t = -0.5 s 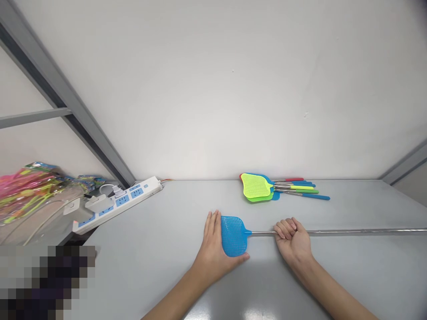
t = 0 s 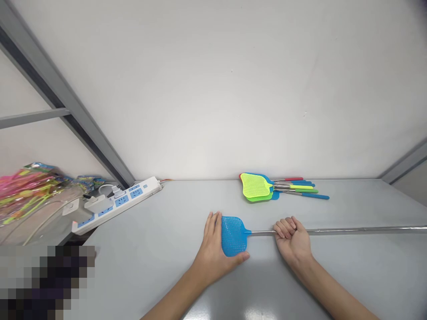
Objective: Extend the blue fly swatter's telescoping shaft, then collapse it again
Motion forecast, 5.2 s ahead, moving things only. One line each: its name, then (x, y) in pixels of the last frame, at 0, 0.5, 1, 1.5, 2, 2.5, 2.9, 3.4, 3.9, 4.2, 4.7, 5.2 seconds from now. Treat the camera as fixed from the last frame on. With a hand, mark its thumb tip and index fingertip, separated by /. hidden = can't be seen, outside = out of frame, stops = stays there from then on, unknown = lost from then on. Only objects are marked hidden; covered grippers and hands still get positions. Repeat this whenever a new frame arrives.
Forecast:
blue telescoping fly swatter: (322, 231) (322, 231) (321, 231) (321, 232) (321, 230) (320, 228) (319, 225) stops
right hand: (291, 216)/(296, 229) (291, 216)/(295, 229) (289, 216)/(294, 230) (287, 218)/(292, 231) (285, 218)/(291, 230) (281, 215)/(286, 227) (282, 213)/(278, 220) (279, 213)/(273, 221) (274, 213)/(268, 220) (274, 212)/(267, 221) (271, 214)/(265, 221) (270, 214)/(263, 220)

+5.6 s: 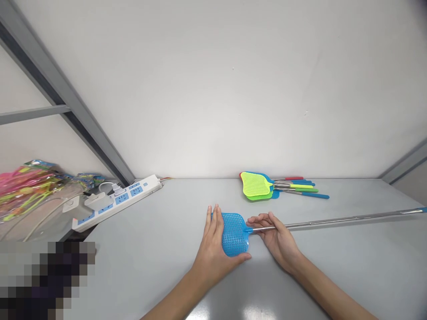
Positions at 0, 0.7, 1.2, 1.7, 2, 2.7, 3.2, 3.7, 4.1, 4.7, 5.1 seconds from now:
blue telescoping fly swatter: (318, 223) (319, 225) (319, 226) (318, 227) (319, 227) (319, 227) (319, 228) (315, 217) (303, 205) (310, 209) (311, 210)
left hand: (246, 256)/(221, 208) (247, 257)/(223, 208) (247, 258)/(224, 209) (249, 260)/(225, 210) (250, 262)/(226, 211) (253, 263)/(228, 212) (254, 263)/(229, 213) (249, 256)/(229, 211) (242, 248)/(222, 207) (233, 232)/(213, 203) (221, 223)/(214, 204)
right hand: (270, 213)/(262, 220) (270, 213)/(256, 215) (269, 215)/(253, 215) (268, 216)/(252, 216) (268, 215)/(250, 212) (266, 215)/(249, 213) (265, 217)/(247, 215) (266, 212)/(250, 207) (283, 203)/(278, 198) (288, 203)/(294, 214) (286, 204)/(291, 215)

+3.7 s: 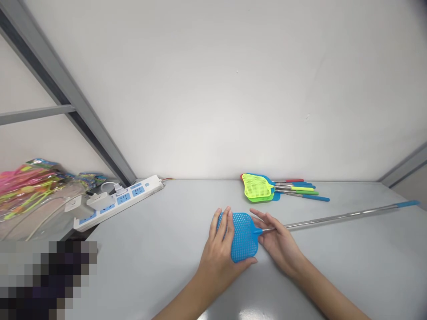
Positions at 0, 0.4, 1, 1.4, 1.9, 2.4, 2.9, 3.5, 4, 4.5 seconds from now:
blue telescoping fly swatter: (318, 220) (305, 208) (313, 213) (314, 213) (310, 216) (306, 219) (305, 218) (305, 216) (302, 218) (300, 229)
left hand: (251, 259)/(233, 213) (244, 250)/(225, 209) (236, 234)/(217, 205) (224, 225)/(217, 206) (220, 223)/(210, 204) (215, 217)/(202, 198) (219, 221)/(214, 198) (235, 236)/(238, 226) (233, 240)/(233, 246) (235, 245)/(233, 255)
right hand: (269, 214)/(253, 210) (285, 206)/(280, 201) (290, 206)/(296, 217) (288, 207)/(294, 218) (285, 208)/(288, 216) (279, 210)/(275, 210) (274, 211)/(264, 210) (272, 212)/(263, 210) (268, 218)/(259, 229) (262, 227)/(271, 253)

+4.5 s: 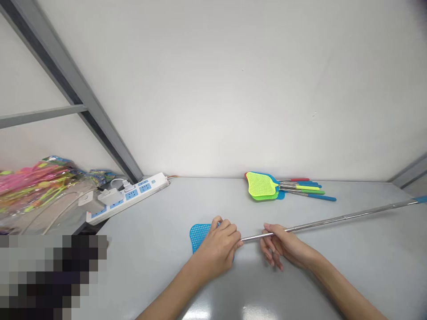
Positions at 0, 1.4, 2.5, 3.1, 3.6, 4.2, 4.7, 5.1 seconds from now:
blue telescoping fly swatter: (304, 227) (296, 215) (293, 212) (294, 213) (292, 217) (293, 220) stops
left hand: (238, 240)/(236, 250) (232, 225)/(230, 232) (232, 230)/(237, 231) (232, 228)/(236, 230) (228, 226)/(228, 235) (223, 226)/(225, 236) (220, 228)/(225, 237) (220, 229)/(225, 238)
right hand: (266, 224)/(274, 249) (276, 209)/(287, 228) (285, 205)/(295, 222) (284, 206)/(293, 222) (279, 214)/(291, 227) (275, 217)/(286, 232) (273, 218)/(282, 233) (272, 218)/(282, 234)

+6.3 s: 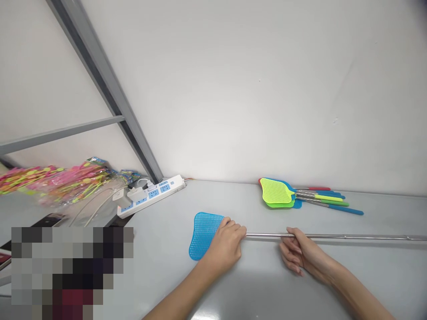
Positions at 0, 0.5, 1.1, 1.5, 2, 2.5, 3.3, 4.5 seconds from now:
blue telescoping fly swatter: (314, 236) (317, 238) (320, 240) (320, 234) (317, 231) (318, 231) (318, 229) (325, 231)
left hand: (233, 240)/(241, 246) (235, 241)/(243, 247) (239, 243)/(246, 249) (247, 236)/(248, 246) (252, 235)/(250, 240) (250, 233)/(244, 238) (246, 230)/(246, 233) (244, 227)/(250, 226)
right hand: (286, 229)/(299, 251) (285, 231)/(299, 253) (282, 234)/(295, 256) (286, 227)/(297, 251) (287, 224)/(293, 243) (287, 224)/(293, 241) (288, 221)/(287, 230) (289, 220)/(289, 231)

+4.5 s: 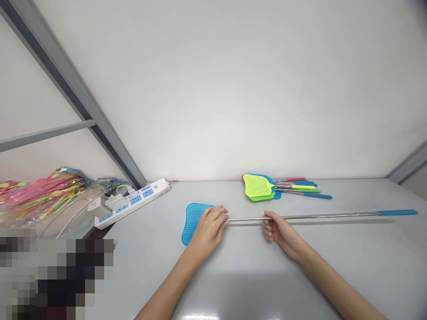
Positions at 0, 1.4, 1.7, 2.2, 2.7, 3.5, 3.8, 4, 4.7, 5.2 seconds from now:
left hand: (226, 222)/(232, 221) (228, 225)/(231, 229) (227, 226)/(229, 229) (228, 227)/(230, 232) (226, 228)/(225, 237) (220, 231)/(224, 241) (219, 234)/(225, 242) (219, 235)/(226, 242) (224, 233)/(228, 243) (226, 229)/(228, 240)
right hand: (267, 211)/(267, 221) (272, 209)/(274, 220) (271, 209)/(273, 220) (272, 209)/(275, 221) (268, 215)/(280, 231) (266, 219)/(277, 234) (265, 219)/(277, 235) (264, 219)/(276, 235) (263, 220)/(274, 237) (263, 219)/(271, 237)

